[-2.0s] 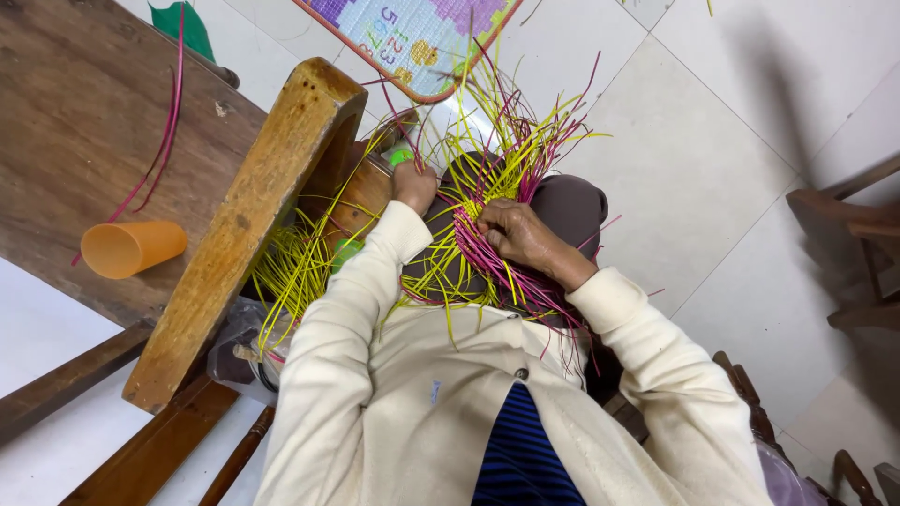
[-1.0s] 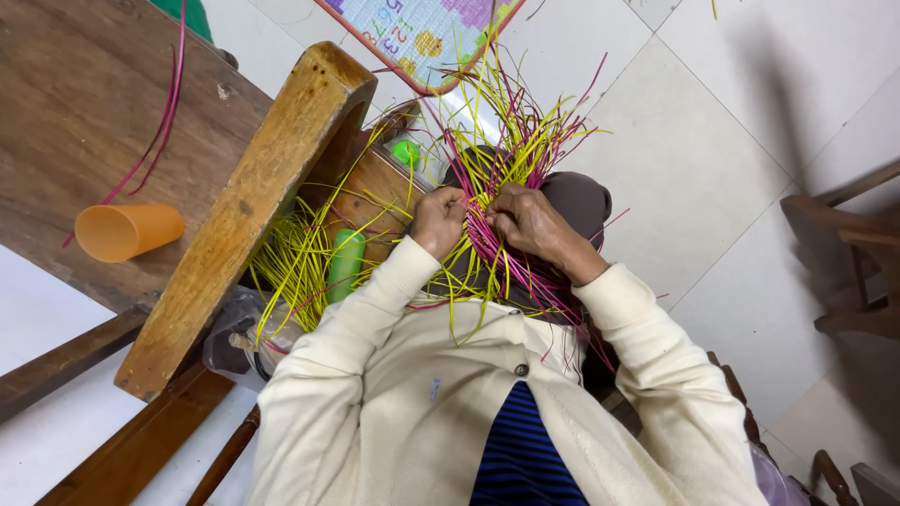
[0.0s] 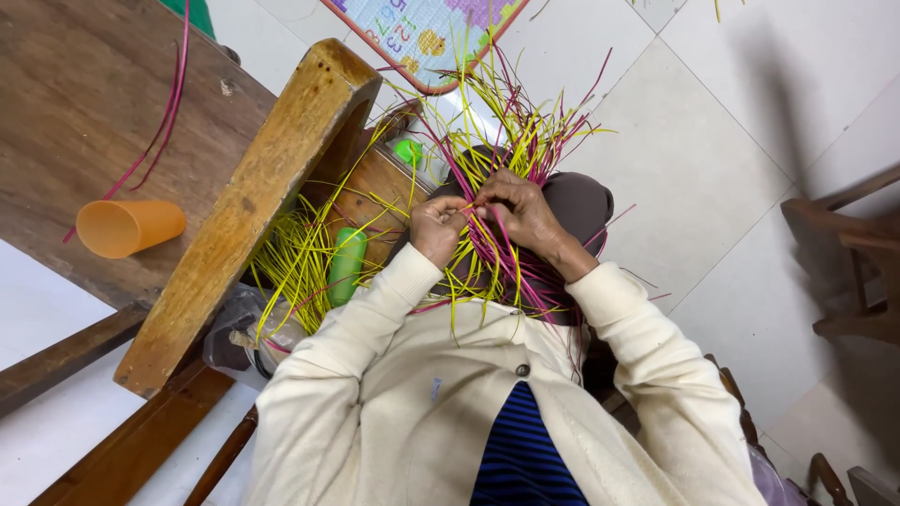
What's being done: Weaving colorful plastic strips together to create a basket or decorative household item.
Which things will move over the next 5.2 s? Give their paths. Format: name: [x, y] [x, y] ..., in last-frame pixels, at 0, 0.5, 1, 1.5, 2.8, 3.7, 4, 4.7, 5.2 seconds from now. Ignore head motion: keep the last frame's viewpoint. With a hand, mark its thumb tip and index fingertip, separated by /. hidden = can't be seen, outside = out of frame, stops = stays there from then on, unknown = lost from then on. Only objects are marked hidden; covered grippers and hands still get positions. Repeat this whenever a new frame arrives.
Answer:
yellow and magenta woven basket piece: [488, 205] [488, 206] [490, 209] [492, 208] [490, 203] [496, 194] [505, 195] stops
left hand: [464, 214]/[468, 205] [464, 215]/[469, 206] [468, 211]/[477, 206] [473, 207]/[473, 206] [471, 200]/[478, 199] [480, 199]/[483, 203] stops
right hand: [473, 207]/[474, 203] [473, 206]/[469, 199] [480, 205]/[483, 206] [469, 186]/[470, 185] [487, 172]/[484, 168] [497, 192]/[499, 191] [502, 221]/[512, 228] [500, 219]/[502, 211] [486, 239]/[489, 235]

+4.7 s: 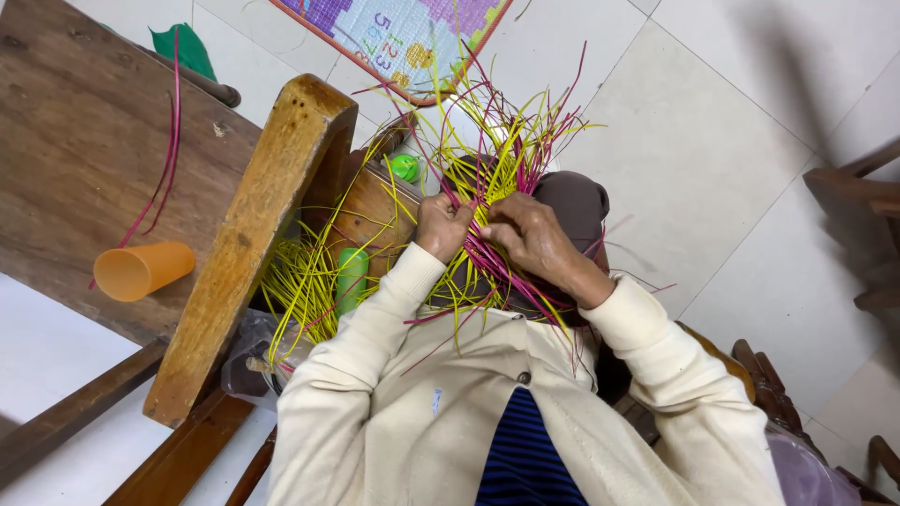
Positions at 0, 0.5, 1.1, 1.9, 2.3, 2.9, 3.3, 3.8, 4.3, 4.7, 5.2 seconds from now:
yellow and magenta woven basket piece: [489, 200] [493, 202] [493, 199] [492, 198] [490, 199] [490, 200] [490, 198] [502, 217] [490, 207] [492, 214] [485, 204]
left hand: [468, 206]/[473, 213] [471, 205]/[468, 213] [467, 203]/[474, 207] [468, 208]/[474, 211] [469, 202]/[471, 214] [438, 202]/[441, 205] [430, 188]/[427, 194] [483, 215]/[482, 206] [471, 207]/[469, 198] [466, 203]/[466, 202] [462, 192]/[460, 190]
right hand: [485, 231]/[487, 223] [478, 249]/[481, 245] [477, 235]/[482, 224] [485, 223]/[486, 214] [478, 224]/[477, 209] [467, 235]/[471, 206] [469, 238]/[475, 207] [520, 277]/[508, 232] [732, 404]/[715, 379] outside outside

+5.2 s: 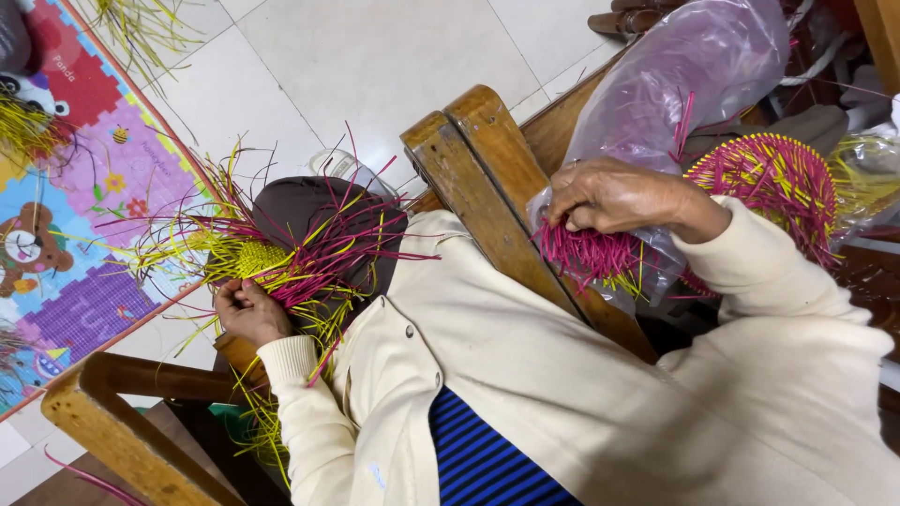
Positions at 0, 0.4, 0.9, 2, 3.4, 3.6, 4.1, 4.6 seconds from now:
yellow and magenta woven basket piece: [262, 263] [263, 264] [238, 279] stops
single magenta plastic strip: hidden [525, 216] [243, 232] [245, 293] [190, 332] [158, 327] [91, 403] [200, 346]
left hand: [244, 278]/[238, 281] [248, 277]/[239, 279] [257, 271]/[281, 242] [256, 301]/[255, 292] [156, 346]/[148, 340] [127, 365]/[123, 360] [121, 407]/[112, 403] [198, 357]/[201, 350]
right hand: [558, 223]/[550, 228] [518, 212]/[534, 213] [243, 227]/[248, 232] [244, 290]/[239, 295] [180, 310]/[189, 313] [173, 294]/[184, 295] [135, 213]/[156, 196] [101, 212]/[58, 154]

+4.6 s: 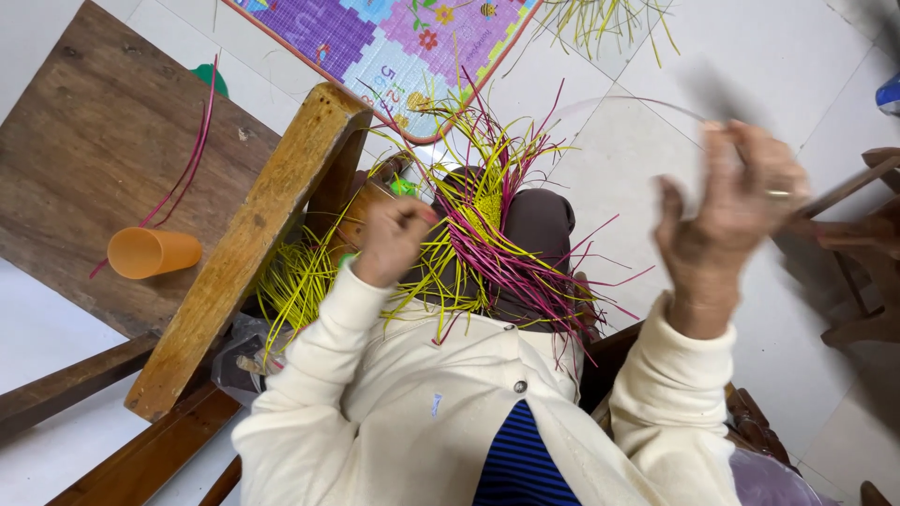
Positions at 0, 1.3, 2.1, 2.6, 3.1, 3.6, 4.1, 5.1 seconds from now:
single magenta plastic strip: [439, 215] [508, 221] [506, 203] [510, 196] [501, 188] [539, 159] [461, 211] hidden
left hand: [426, 215]/[436, 217] [432, 267]/[447, 266] [496, 209]/[501, 205] [499, 198]/[505, 195] [406, 191]/[420, 212] [421, 187]/[415, 187] [460, 209]/[451, 210] [467, 206]/[467, 206]
right hand: [658, 185]/[696, 140] [629, 168]/[620, 170] [535, 186]/[536, 181] [514, 204]/[514, 198] [584, 176]/[586, 174] [633, 145]/[631, 145] [481, 212]/[485, 214] [472, 180]/[467, 179]

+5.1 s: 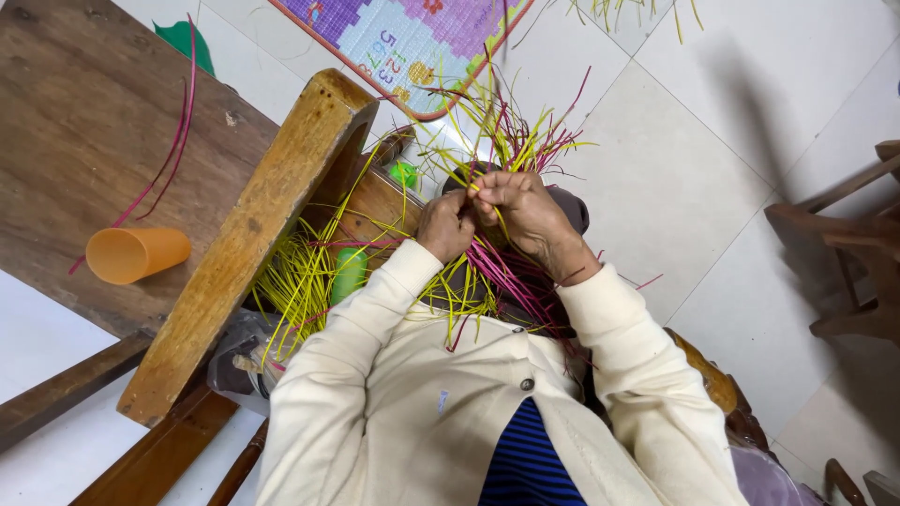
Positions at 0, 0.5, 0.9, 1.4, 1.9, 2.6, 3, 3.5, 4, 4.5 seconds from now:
yellow and magenta woven basket piece: [488, 218] [486, 208] [489, 199] [489, 195] [488, 196] [488, 206] [477, 197] [481, 196] stops
left hand: [472, 209]/[472, 208] [474, 199]/[476, 210] [477, 200]/[475, 210] [470, 199]/[468, 207] [470, 198]/[467, 204] [472, 205]/[473, 215] [467, 197]/[468, 209] [462, 192]/[473, 187] [457, 199]/[462, 186] [474, 204]/[473, 203]
right hand: [481, 189]/[475, 187] [498, 204]/[501, 204] [473, 235]/[477, 234] [466, 225]/[457, 213] [469, 222]/[465, 218] [538, 198]/[546, 171] [484, 215]/[480, 212] [486, 217]/[483, 215] stops

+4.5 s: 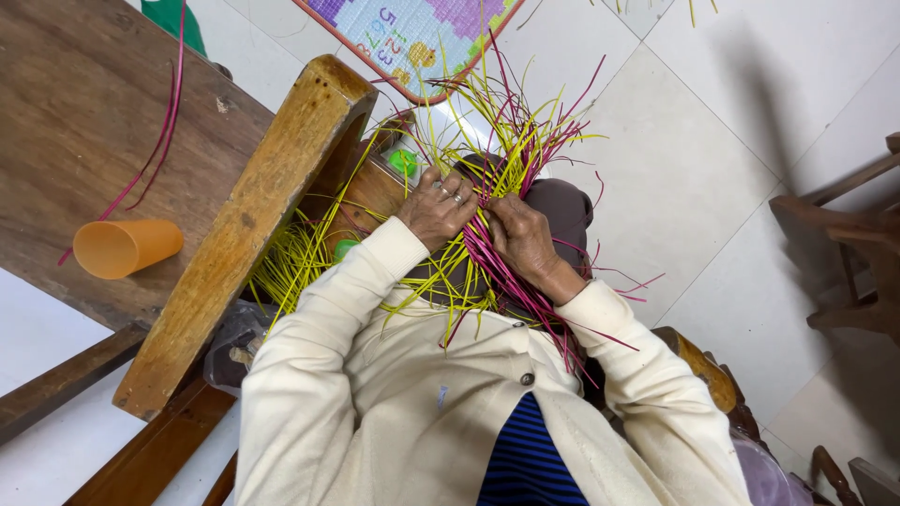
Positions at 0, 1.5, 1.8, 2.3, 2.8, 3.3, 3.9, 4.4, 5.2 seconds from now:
left hand: [474, 200]/[473, 199] [463, 204]/[457, 205] [467, 187]/[450, 191] [468, 202]/[474, 208] [474, 208]/[480, 211] [474, 207]/[480, 207] stops
right hand: [486, 214]/[487, 213] [484, 214]/[483, 212] [485, 214]/[485, 212] [487, 212]/[488, 213] [489, 211]/[489, 212] [487, 208]/[479, 194] [489, 219]/[489, 217] [486, 180]/[484, 189] [493, 209]/[495, 212]

